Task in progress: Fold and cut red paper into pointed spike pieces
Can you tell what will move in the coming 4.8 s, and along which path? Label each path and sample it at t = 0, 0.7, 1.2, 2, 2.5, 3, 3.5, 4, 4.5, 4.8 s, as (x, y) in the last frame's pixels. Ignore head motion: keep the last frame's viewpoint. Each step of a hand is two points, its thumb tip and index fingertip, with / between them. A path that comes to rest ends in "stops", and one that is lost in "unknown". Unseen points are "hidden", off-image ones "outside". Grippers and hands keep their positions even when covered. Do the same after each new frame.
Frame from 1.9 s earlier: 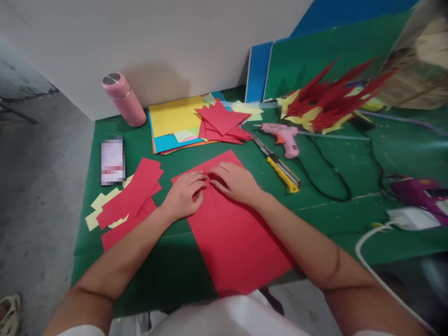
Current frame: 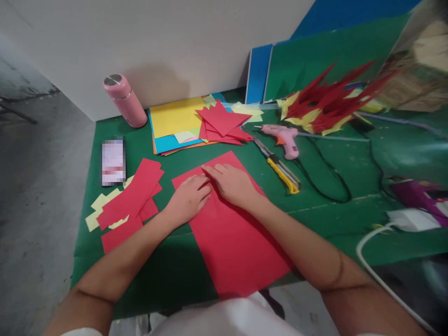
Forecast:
left hand: (210, 193)/(213, 191) (209, 193)/(212, 192) (209, 194)/(212, 191) (209, 193)/(210, 190) (201, 200)/(209, 188) (206, 193)/(208, 183) (197, 184)/(198, 186) (196, 187)/(206, 191) (204, 188)/(213, 180) (204, 188)/(212, 180)
right hand: (215, 177)/(204, 169) (213, 176)/(206, 169) (213, 177)/(205, 170) (215, 178)/(203, 170) (214, 179)/(203, 169) (210, 188)/(204, 165) (211, 188)/(215, 176) (225, 167)/(225, 170) (221, 170)/(220, 170) (221, 174)/(217, 177)

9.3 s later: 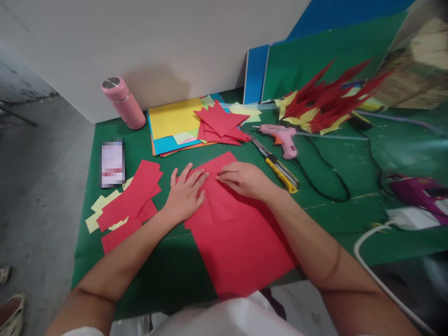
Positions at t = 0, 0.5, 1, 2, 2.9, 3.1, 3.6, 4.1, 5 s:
left hand: (202, 188)/(209, 173) (202, 188)/(211, 175) (201, 189)/(211, 176) (201, 188)/(212, 177) (202, 189)/(209, 173) (202, 189)/(208, 175) (203, 189)/(207, 175) (206, 192)/(199, 165) (192, 178)/(189, 173)
right hand: (221, 179)/(217, 181) (221, 180)/(217, 182) (219, 178)/(217, 179) (220, 174)/(206, 171) (215, 175)/(214, 168) (214, 178)/(214, 172) (212, 187)/(212, 183) (213, 185)/(209, 187) (214, 182)/(212, 188)

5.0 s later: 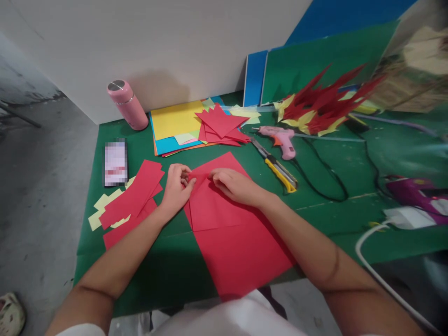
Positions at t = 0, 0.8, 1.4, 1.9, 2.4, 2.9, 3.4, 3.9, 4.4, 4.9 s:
left hand: (193, 178)/(190, 172) (192, 182)/(199, 179) (197, 184)/(201, 190) stops
right hand: (214, 182)/(213, 187) (213, 183)/(207, 183) (215, 182)/(209, 179) (217, 181)/(211, 177) (217, 181)/(210, 177) stops

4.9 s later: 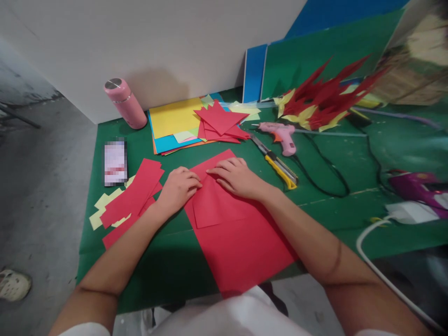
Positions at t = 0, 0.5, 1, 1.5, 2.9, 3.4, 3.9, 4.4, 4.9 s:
left hand: (199, 185)/(201, 188) (193, 183)/(205, 178) (196, 182)/(207, 173) (197, 183)/(209, 174) (195, 183)/(207, 169) (189, 181)/(200, 183) (194, 180)/(206, 175) (186, 181)/(189, 187) (199, 178)/(191, 177)

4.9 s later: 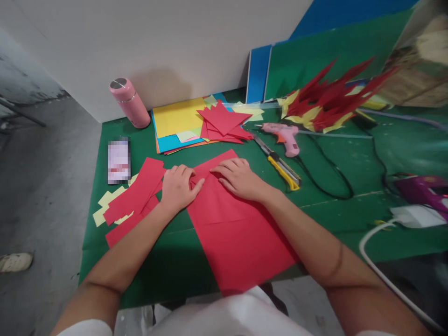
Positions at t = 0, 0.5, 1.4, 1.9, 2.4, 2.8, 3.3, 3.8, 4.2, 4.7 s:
small folded red paper square: (218, 197) (218, 197) (214, 203) (211, 200) (210, 199) (207, 199) (207, 195) (211, 179) stops
left hand: (201, 177)/(194, 176) (210, 190)/(208, 185) (206, 183)/(211, 182) (204, 182)/(205, 181) (205, 177)/(201, 177) (197, 172)/(192, 170) (197, 171)/(196, 169) (215, 198)/(223, 193) (206, 206)/(212, 207) (216, 206)/(220, 204)
right hand: (219, 178)/(211, 172) (219, 177)/(211, 172) (219, 176)/(220, 178) (217, 174)/(217, 175) (221, 168)/(230, 177) (224, 176)/(232, 182) (216, 182)/(219, 179) (218, 178)/(221, 176) (218, 173)/(220, 166) (220, 175)/(219, 161)

